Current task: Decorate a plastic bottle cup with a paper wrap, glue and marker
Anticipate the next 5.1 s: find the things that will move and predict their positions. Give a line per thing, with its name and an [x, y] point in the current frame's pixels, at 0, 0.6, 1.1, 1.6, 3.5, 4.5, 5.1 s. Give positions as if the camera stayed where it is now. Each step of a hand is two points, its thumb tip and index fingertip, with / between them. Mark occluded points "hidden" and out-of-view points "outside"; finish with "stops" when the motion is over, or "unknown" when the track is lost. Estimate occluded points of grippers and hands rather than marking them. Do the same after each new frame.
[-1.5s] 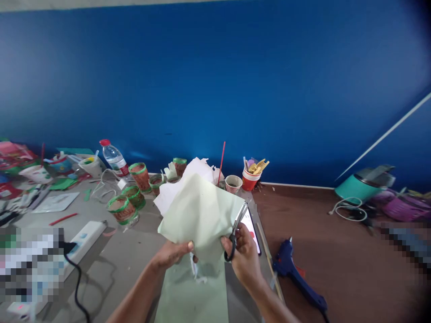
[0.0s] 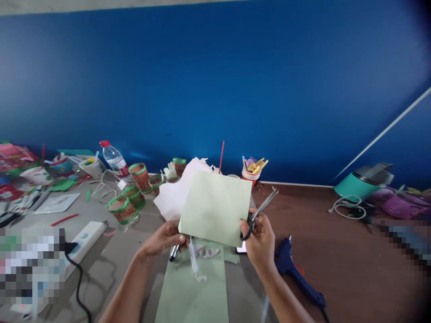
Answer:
light green paper sheet: [215, 209] [220, 218] [214, 223] [209, 216] [163, 205] [171, 203] [174, 207]
black-handled scissors: [255, 216] [252, 219] [250, 222] [247, 222] [212, 255] [207, 261] [205, 263]
left hand: [184, 239]/[188, 242] [189, 261]/[210, 226] [204, 264]/[219, 264] [209, 252]/[209, 264] [186, 216]/[189, 230] [186, 217]/[190, 232] [192, 221]/[192, 244]
right hand: [240, 222]/[247, 214] [236, 226]/[242, 215] [237, 233]/[238, 220] [233, 232]/[234, 223] [204, 265]/[203, 249] [201, 267]/[199, 255] [201, 268]/[198, 255]

